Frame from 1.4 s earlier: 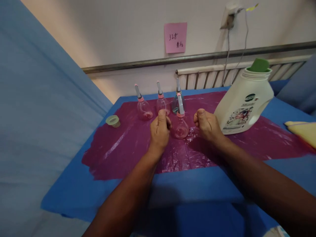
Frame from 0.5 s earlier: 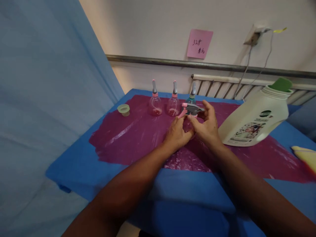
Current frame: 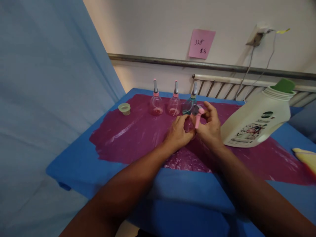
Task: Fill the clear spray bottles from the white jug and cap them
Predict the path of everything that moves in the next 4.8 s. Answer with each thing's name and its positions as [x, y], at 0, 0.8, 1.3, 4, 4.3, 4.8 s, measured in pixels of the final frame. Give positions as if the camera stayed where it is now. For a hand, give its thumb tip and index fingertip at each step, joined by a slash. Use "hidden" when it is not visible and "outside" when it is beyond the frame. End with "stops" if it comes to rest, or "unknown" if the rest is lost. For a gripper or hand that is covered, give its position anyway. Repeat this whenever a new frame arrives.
pink and grey spray head: [197, 112] [248, 96] [127, 147] [120, 136] stops
white jug with green spout: [258, 118] [258, 118] [258, 118] [248, 117] [245, 121] [247, 122]
left hand: [194, 130]/[191, 117] [198, 131]/[192, 117] [199, 136]/[193, 119] [192, 133]/[186, 115] stops
right hand: [191, 117]/[203, 102] [220, 102]/[228, 96] [135, 142]/[128, 140] [266, 112]/[264, 112] [258, 112]/[263, 112] [260, 108]/[263, 108]

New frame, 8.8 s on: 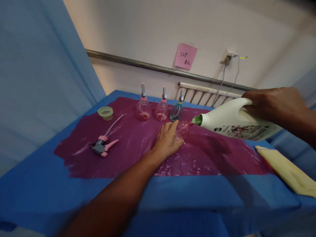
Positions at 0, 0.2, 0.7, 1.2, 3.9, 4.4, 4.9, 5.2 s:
clear pink bottle: [182, 130] [182, 130] [182, 130] [182, 129] hidden [175, 132] stops
pink and grey spray head: [101, 147] [101, 147] [101, 147] [101, 147] [90, 139] [220, 87] [187, 114] [189, 111]
right hand: [245, 106]/[247, 106] [245, 106]/[247, 106] [245, 106]/[247, 105] [244, 107]/[246, 105] [102, 132]/[88, 130] [203, 93]/[210, 86] [181, 119]/[182, 114] [183, 119]/[184, 116]

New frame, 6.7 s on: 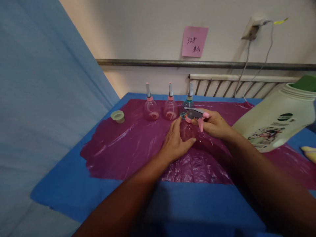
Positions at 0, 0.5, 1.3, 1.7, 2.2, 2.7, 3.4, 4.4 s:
pink and grey spray head: [196, 115] [195, 115] [192, 116] [190, 115] [191, 115] [188, 114] stops
left hand: [194, 140]/[183, 117] [191, 136]/[187, 115] [191, 136]/[186, 113] [190, 135]/[188, 113] stops
right hand: [188, 125]/[186, 118] [189, 124]/[187, 117] [187, 122]/[189, 117] [187, 121]/[193, 118] [192, 120]/[189, 97] [188, 121]/[186, 104] [186, 121]/[188, 101] [190, 121]/[188, 99]

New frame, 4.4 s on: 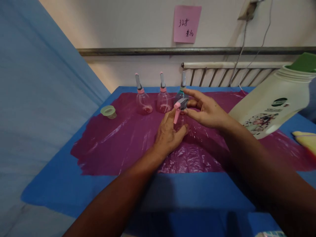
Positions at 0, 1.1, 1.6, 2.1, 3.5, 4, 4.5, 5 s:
clear pink bottle: [181, 123] [181, 123] [181, 122] [181, 122] [181, 122] [195, 109] [198, 105] [197, 106]
pink and grey spray head: [180, 106] [180, 105] [180, 106] [179, 105] [179, 105] [207, 80] [209, 80] [208, 82]
left hand: [185, 126]/[180, 106] [184, 126]/[181, 106] [184, 125]/[181, 108] [184, 125]/[182, 108] [183, 127]/[175, 104] [182, 126]/[176, 107] [181, 126]/[181, 113] [181, 127]/[182, 117]
right hand: [182, 112]/[179, 90] [179, 114]/[180, 96] [181, 114]/[179, 92] [182, 113]/[178, 91] [182, 115]/[177, 94] [198, 94]/[203, 88] [201, 88]/[207, 87] [202, 92]/[212, 83]

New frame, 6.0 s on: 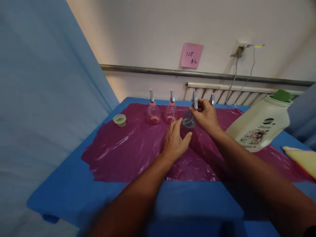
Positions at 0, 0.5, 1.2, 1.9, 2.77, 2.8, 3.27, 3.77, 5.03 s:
clear teal bottle: [190, 120] [190, 134] [189, 136] [190, 135] [191, 136] [191, 136] [196, 136] [198, 136] [192, 134]
green and grey spray head: [196, 101] [198, 118] [193, 119] [195, 118] [197, 118] [197, 118] [172, 138] [134, 169] [124, 158]
left hand: [189, 134]/[184, 119] [197, 139]/[191, 127] [196, 139]/[191, 128] [197, 139]/[192, 128] [198, 140]/[193, 129] [198, 140]/[193, 130] [202, 142]/[196, 131] [200, 144]/[196, 130] [195, 144]/[188, 126]
right hand: [189, 108]/[192, 102] [191, 128]/[196, 117] [191, 130]/[199, 112] stops

